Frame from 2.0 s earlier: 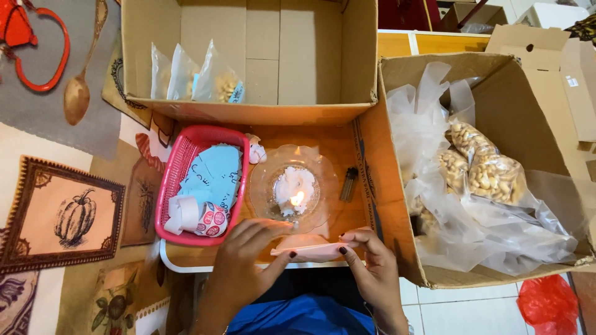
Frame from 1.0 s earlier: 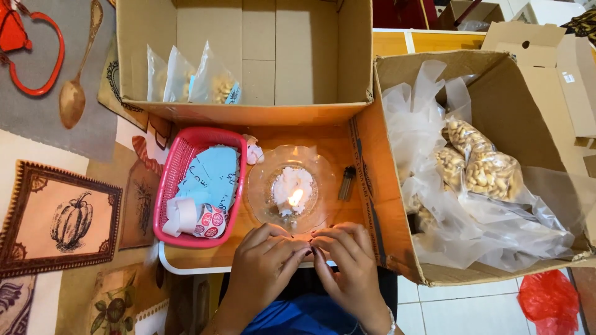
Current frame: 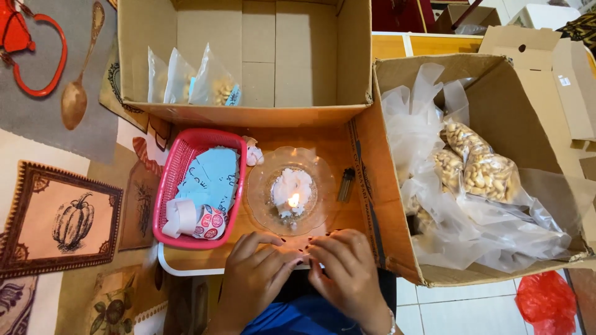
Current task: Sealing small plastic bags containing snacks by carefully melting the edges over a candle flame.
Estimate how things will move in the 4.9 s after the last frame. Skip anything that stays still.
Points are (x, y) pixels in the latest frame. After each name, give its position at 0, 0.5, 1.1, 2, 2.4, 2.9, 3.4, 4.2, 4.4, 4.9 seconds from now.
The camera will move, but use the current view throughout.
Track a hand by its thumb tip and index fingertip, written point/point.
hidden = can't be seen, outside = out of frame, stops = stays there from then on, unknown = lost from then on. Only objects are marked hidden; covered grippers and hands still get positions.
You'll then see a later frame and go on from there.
small clear snack bag with blue label: (300, 250) (306, 250) (298, 252) (304, 255) (298, 256) (291, 256) (301, 263) stops
left hand: (298, 256)/(295, 257) (302, 257)/(304, 255) (297, 260)/(293, 260) (296, 261)/(293, 262) (278, 260)/(276, 259) (239, 263)/(237, 258) (292, 259)/(303, 250) (278, 263)/(284, 258) (271, 258)/(278, 254) (222, 246)/(226, 232)
right hand: (311, 255)/(313, 249) (326, 245)/(328, 250) (314, 262)/(313, 251) (307, 266)/(309, 263) (314, 263)/(316, 261) (311, 262)/(311, 260) (307, 265)/(308, 262) (307, 275)/(310, 270) (305, 275)/(308, 271) (318, 273)/(320, 270)

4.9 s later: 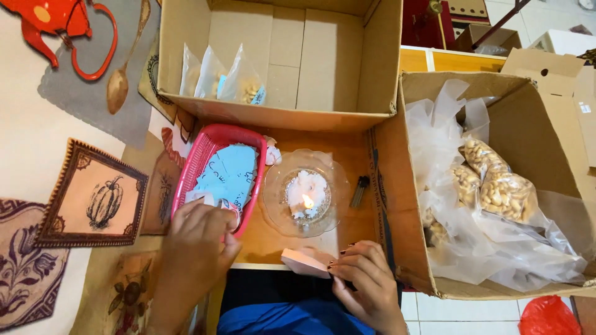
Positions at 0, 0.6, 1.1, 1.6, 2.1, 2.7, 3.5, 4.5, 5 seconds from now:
left hand: (234, 239)/(239, 226) (287, 253)/(291, 250) (275, 253)/(281, 248) (274, 256)/(284, 255) (317, 263)/(322, 247) (311, 260)/(319, 256) (316, 261)/(318, 261) (309, 260)/(313, 261) (302, 261)/(305, 261)
right hand: (329, 272)/(331, 270) (349, 254)/(341, 248) (349, 249)/(347, 242) (323, 271)/(323, 246) (330, 259)/(328, 250) (334, 259)/(333, 255) (331, 256)/(335, 259) (325, 258)/(328, 256) (356, 242)/(357, 239)

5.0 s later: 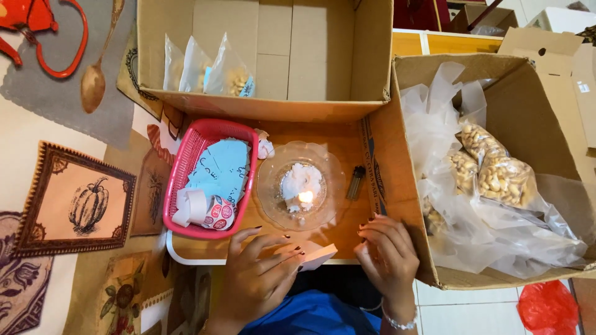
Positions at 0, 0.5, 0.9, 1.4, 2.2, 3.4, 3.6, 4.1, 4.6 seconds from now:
left hand: (300, 261)/(303, 260) (313, 256)/(317, 252) (257, 178)/(255, 173) (256, 145)/(260, 151) (251, 137)/(257, 146) (247, 179)/(262, 152) (257, 198)/(257, 180) (308, 262)/(310, 260) (307, 259)/(306, 260)
right hand: (356, 239)/(357, 235) (323, 258)/(325, 254) (319, 261)/(320, 258) (316, 270)/(319, 267) (315, 272)/(318, 270) (319, 271)/(321, 268) (319, 270)/(320, 268) (319, 264)/(321, 261) (318, 265)/(319, 262)

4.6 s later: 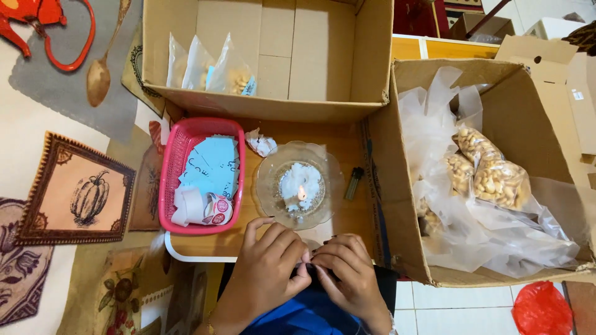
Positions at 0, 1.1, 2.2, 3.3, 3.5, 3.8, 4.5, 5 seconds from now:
small clear snack bag with blue label: (310, 253) (306, 253) (306, 251) (315, 253) (314, 253) (310, 253) (323, 248) (313, 238)
left hand: (302, 257)/(301, 257) (288, 259)/(286, 259) (291, 263)/(296, 239) (293, 255)/(294, 254) (290, 254)/(291, 253) (278, 256)/(277, 253) (315, 245)/(318, 243) (303, 231)/(307, 228)
right hand: (313, 263)/(315, 260) (320, 265)/(320, 263) (326, 259)/(327, 258) (336, 259)/(337, 260) (335, 260)/(336, 259) (335, 259)/(336, 259) (336, 246)/(334, 238) (336, 226)/(323, 224)

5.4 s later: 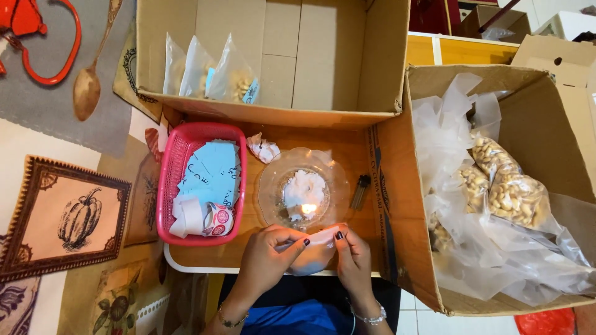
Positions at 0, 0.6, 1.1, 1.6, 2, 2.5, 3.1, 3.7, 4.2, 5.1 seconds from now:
small clear snack bag with blue label: (314, 252) (318, 255) (313, 253) (307, 256) (303, 259) (308, 254) (319, 247) (308, 253) (302, 258) (319, 260)
left hand: (306, 241)/(308, 239) (301, 227)/(308, 227) (294, 225)/(301, 225) (287, 230)/(293, 229) (280, 236)/(286, 235) (288, 229)/(294, 229) (301, 222)/(307, 223) (287, 231)/(293, 231) (279, 236)/(285, 240) (315, 263)/(316, 262)
right hand: (337, 234)/(326, 241) (333, 217)/(325, 231) (326, 214)/(318, 225) (318, 217)/(314, 233) (312, 222)/(308, 235) (320, 218)/(315, 229) (333, 208)/(327, 222) (319, 215)/(317, 231) (312, 222)/(308, 232) (349, 244)/(343, 247)

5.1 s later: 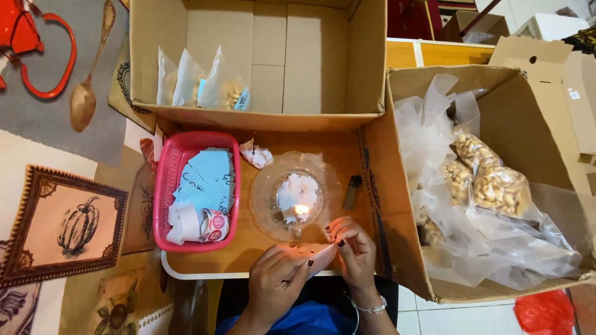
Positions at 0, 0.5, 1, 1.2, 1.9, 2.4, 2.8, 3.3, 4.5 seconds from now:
small clear snack bag with blue label: (313, 257) (315, 256) (316, 255) (314, 255) (319, 257) (318, 259) (318, 258) (308, 253) (304, 248)
left hand: (309, 259)/(309, 258) (311, 259)/(311, 261) (310, 260)/(311, 263) (312, 261)/(311, 266) (315, 263)/(314, 263) (312, 264)/(312, 263) (311, 263)/(312, 262) (298, 257)/(302, 241) (279, 231)/(270, 216)
right hand: (340, 239)/(336, 243) (333, 245)/(349, 218) (330, 258)/(325, 242) (330, 252)/(331, 256) (330, 278)/(321, 241) (328, 274)/(332, 256) (334, 267)/(346, 253) (324, 239)/(318, 239) (322, 220)/(317, 220)

